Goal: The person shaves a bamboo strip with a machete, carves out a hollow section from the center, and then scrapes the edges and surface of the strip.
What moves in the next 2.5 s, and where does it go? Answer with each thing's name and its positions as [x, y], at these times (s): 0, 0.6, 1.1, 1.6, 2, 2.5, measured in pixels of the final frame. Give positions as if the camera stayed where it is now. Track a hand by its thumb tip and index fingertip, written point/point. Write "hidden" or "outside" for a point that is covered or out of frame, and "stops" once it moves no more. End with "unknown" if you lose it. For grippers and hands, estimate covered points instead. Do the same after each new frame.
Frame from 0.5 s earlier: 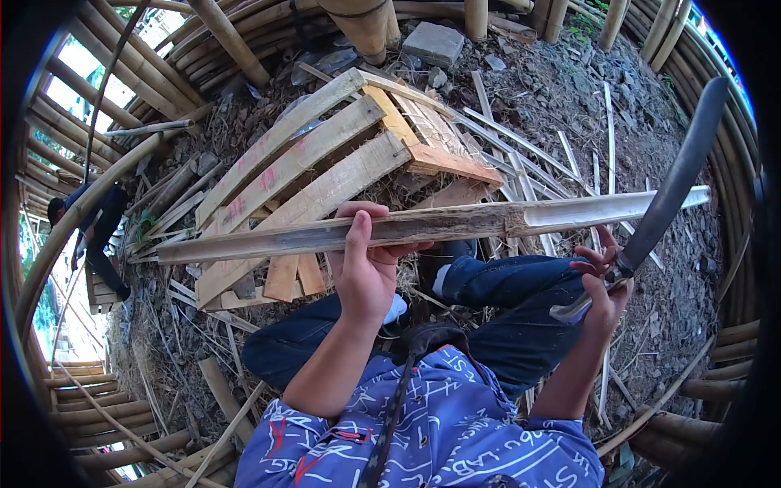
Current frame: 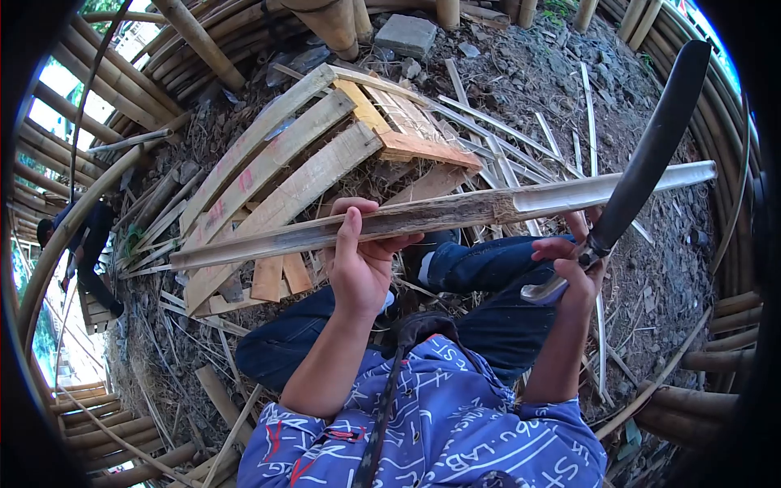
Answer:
long split bamboo strip: [442, 213] [425, 242] [446, 234] [441, 236] [433, 245] [434, 248]
machete with curved metal handle: [638, 181] [626, 189] [656, 217] [661, 220] [659, 224] [654, 227]
left hand: [345, 207]/[367, 203] [391, 228]/[410, 220] [308, 238]/[336, 229] [244, 241]/[252, 226] [249, 249]/[249, 233] [260, 255]/[258, 237]
right hand: [561, 262]/[585, 201] [562, 266]/[571, 189] [604, 261]/[611, 205] [616, 262]/[621, 209] [622, 260]/[624, 211] [626, 261]/[624, 214]

